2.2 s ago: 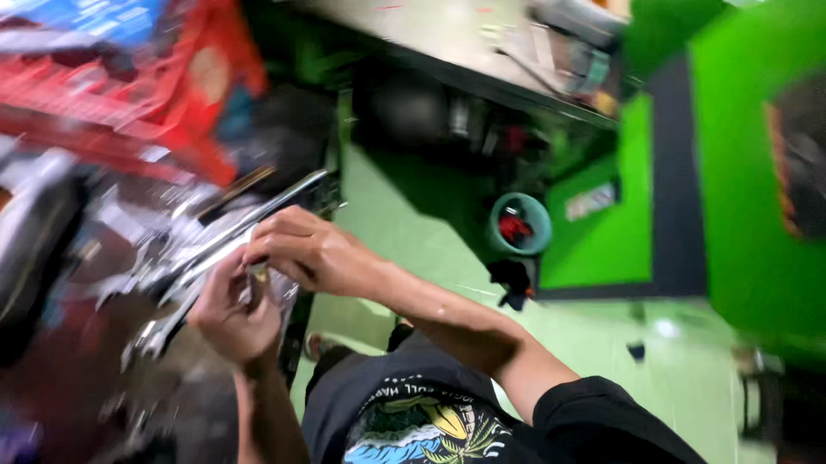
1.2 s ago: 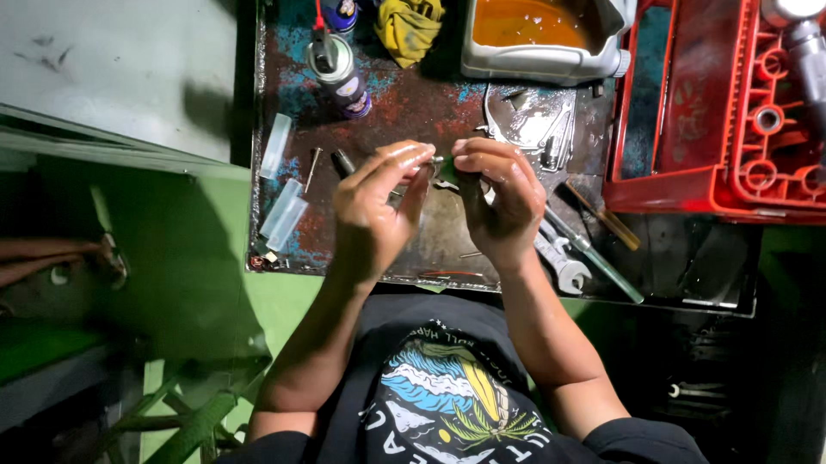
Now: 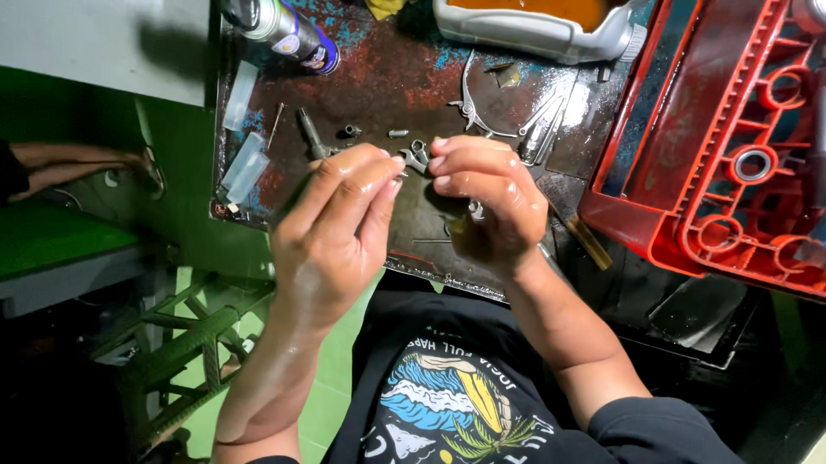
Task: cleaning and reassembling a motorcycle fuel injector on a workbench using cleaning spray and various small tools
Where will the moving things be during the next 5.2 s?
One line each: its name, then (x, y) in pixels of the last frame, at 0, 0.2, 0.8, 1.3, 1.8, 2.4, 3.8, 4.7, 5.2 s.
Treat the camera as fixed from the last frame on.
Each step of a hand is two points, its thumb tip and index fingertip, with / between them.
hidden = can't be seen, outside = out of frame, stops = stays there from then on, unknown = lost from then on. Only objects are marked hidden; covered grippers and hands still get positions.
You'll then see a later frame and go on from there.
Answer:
small silver injector nozzle: (400, 174) (414, 163) (405, 158) (391, 172) (394, 172) (395, 178) (338, 179) (273, 150) (155, 98)
small scrap of sandpaper: (436, 140) (440, 136) (424, 135) (417, 144) (409, 154) (405, 164) (342, 175) hidden hidden
left hand: (391, 178)/(402, 169) (403, 181)/(415, 164) (390, 172)/(401, 156) (380, 177)/(388, 160) (380, 179)/(391, 163) (377, 183)/(392, 169) (329, 183)/(337, 185) (278, 152)/(274, 139) (161, 105)/(156, 94)
right hand: (421, 197)/(432, 184) (451, 197)/(440, 185) (441, 205)/(419, 185) (450, 190)/(438, 157) (423, 222)/(403, 197) (415, 222)/(400, 204) (334, 216)/(339, 200) (448, 123)/(450, 71) (258, 44)/outside

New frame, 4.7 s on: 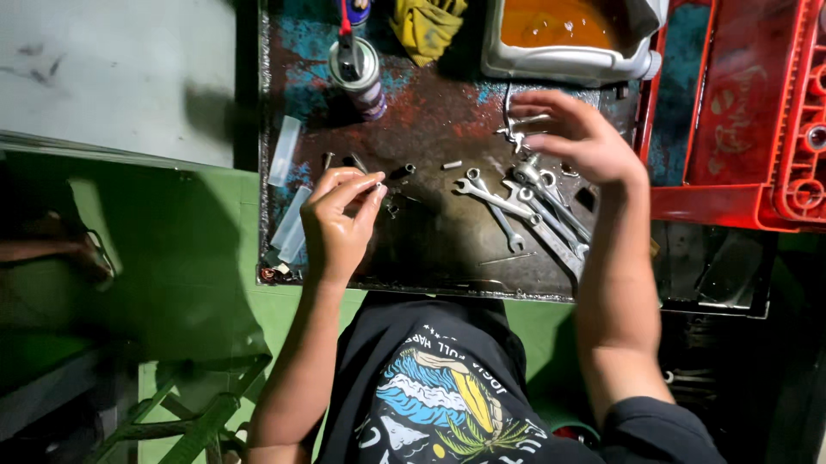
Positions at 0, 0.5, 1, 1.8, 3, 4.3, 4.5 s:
small silver injector nozzle: (379, 187) (297, 143) (415, 83) (435, 106) stops
spray can with red straw: (359, 77) (354, 71) (493, 175) (463, 197) (458, 192) stops
left hand: (382, 188)/(382, 175) (303, 150)/(300, 139) (417, 80)/(417, 73) (435, 105)/(444, 95) (444, 106)/(454, 98) (440, 112)/(455, 103) (438, 112)/(452, 103)
right hand: (524, 142)/(516, 97) (331, 90)/(352, 30) (465, 190)/(492, 138) (440, 202)/(462, 163) (433, 194)/(460, 160) stops

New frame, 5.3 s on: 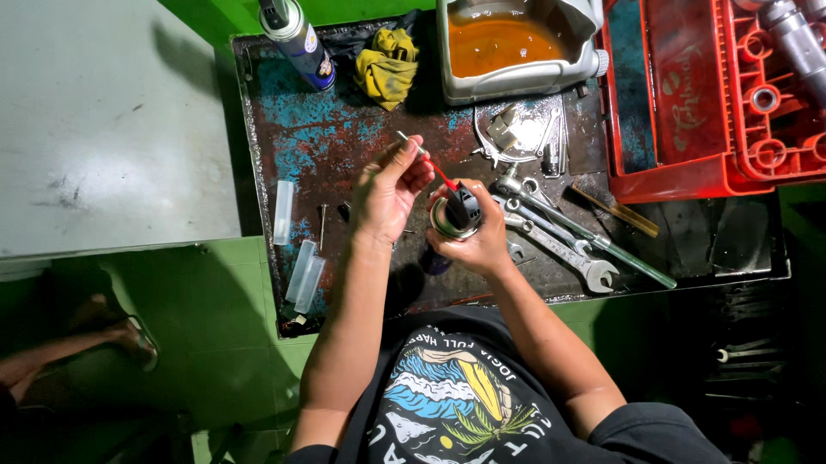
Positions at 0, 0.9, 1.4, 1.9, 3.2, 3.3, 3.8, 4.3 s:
small silver injector nozzle: (412, 143) (413, 142) (405, 147) (404, 139) (369, 135) (314, 141) (337, 239) (434, 249)
spray can with red straw: (454, 219) (450, 216) (449, 217) (455, 217) (443, 211) (440, 196) (310, 140) (325, 142)
left hand: (411, 145)/(419, 140) (415, 149)/(424, 138) (415, 146)/(415, 159) (408, 142)/(411, 135) (385, 137)/(387, 142) (333, 138)/(330, 139) (337, 239)/(340, 233) (434, 255)/(430, 245)
right hand: (424, 231)/(445, 190) (424, 225)/(444, 188) (423, 225)/(443, 190) (427, 229)/(446, 188) (421, 230)/(432, 182) (413, 218)/(424, 167) (296, 165)/(304, 108) (573, 235)/(575, 230)

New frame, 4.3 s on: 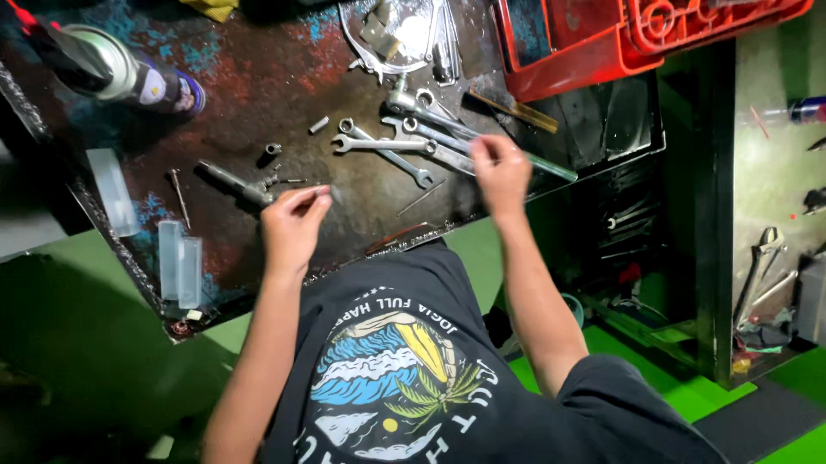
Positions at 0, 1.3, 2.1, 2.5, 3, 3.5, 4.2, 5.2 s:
small silver injector nozzle: (329, 192) (371, 180) (438, 177) (415, 200) hidden hidden hidden hidden
small folding metal magnifier: hidden hidden (455, 178) (444, 179) (404, 198) (400, 199) (421, 187) (447, 167)
left hand: (332, 198)/(324, 188) (390, 153)/(360, 142) (447, 158)/(455, 160) (435, 178)/(428, 174) (387, 196)/(400, 214) (392, 195)/(407, 218) (404, 183)/(413, 202) (265, 240)/(266, 232)
right hand: (474, 144)/(476, 139) (430, 112)/(428, 114) (455, 190)/(462, 190) (447, 195)/(457, 199) (401, 211)/(387, 195) (406, 201)/(409, 195) (422, 202)/(416, 176) (438, 179)/(444, 181)

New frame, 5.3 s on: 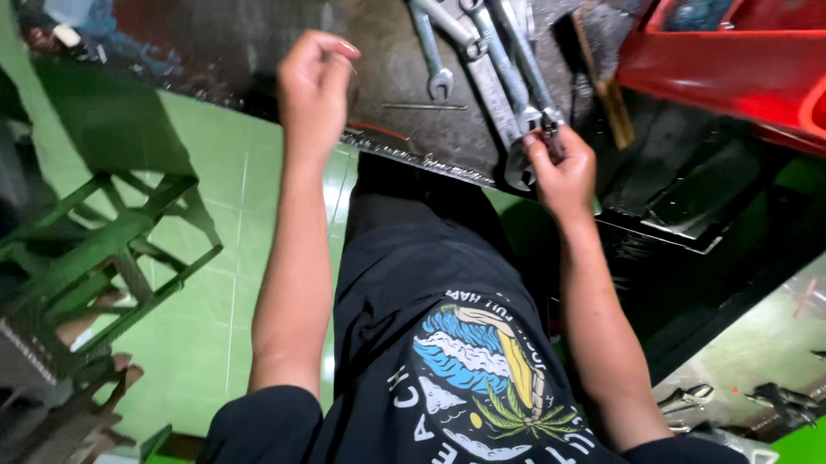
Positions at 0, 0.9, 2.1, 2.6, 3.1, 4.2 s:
small folding metal magnifier: (552, 134) (653, 191) (587, 128) (587, 127) (587, 127) (631, 131)
wooden-handled wire brush: (601, 81) (621, 123) (646, 176) stops
left hand: (344, 57)/(354, 55) (532, 89)/(547, 66) outside unknown
right hand: (529, 137)/(540, 155) (627, 183)/(661, 176) (573, 130)/(586, 113) (574, 130)/(586, 111) (574, 128)/(585, 110) (626, 175)/(626, 99)

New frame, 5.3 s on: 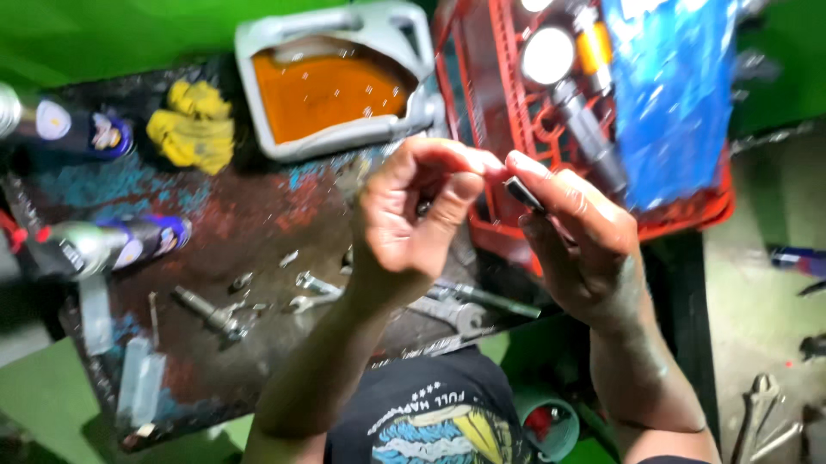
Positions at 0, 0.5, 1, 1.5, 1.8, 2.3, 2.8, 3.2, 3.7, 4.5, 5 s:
small silver injector nozzle: (423, 208) (460, 103) (470, 86) (472, 65) (476, 97) (480, 95) (479, 99) stops
small folding metal magnifier: (523, 195) (556, 108) (536, 115) (535, 105) (524, 111) (512, 122) (511, 126) stops
left hand: (473, 177)/(477, 168) (529, 85)/(507, 37) (522, 65)/(535, 17) (477, 71)/(512, 88) (501, 103)/(500, 73) (484, 106)/(488, 91) (488, 109)/(488, 99) stops
right hand: (528, 213)/(519, 163) (557, 128)/(557, 78) (538, 126)/(536, 84) (539, 132)/(531, 75) (529, 137)/(515, 80) (522, 146)/(506, 86) (518, 150)/(503, 89) (519, 154)/(503, 91) stops

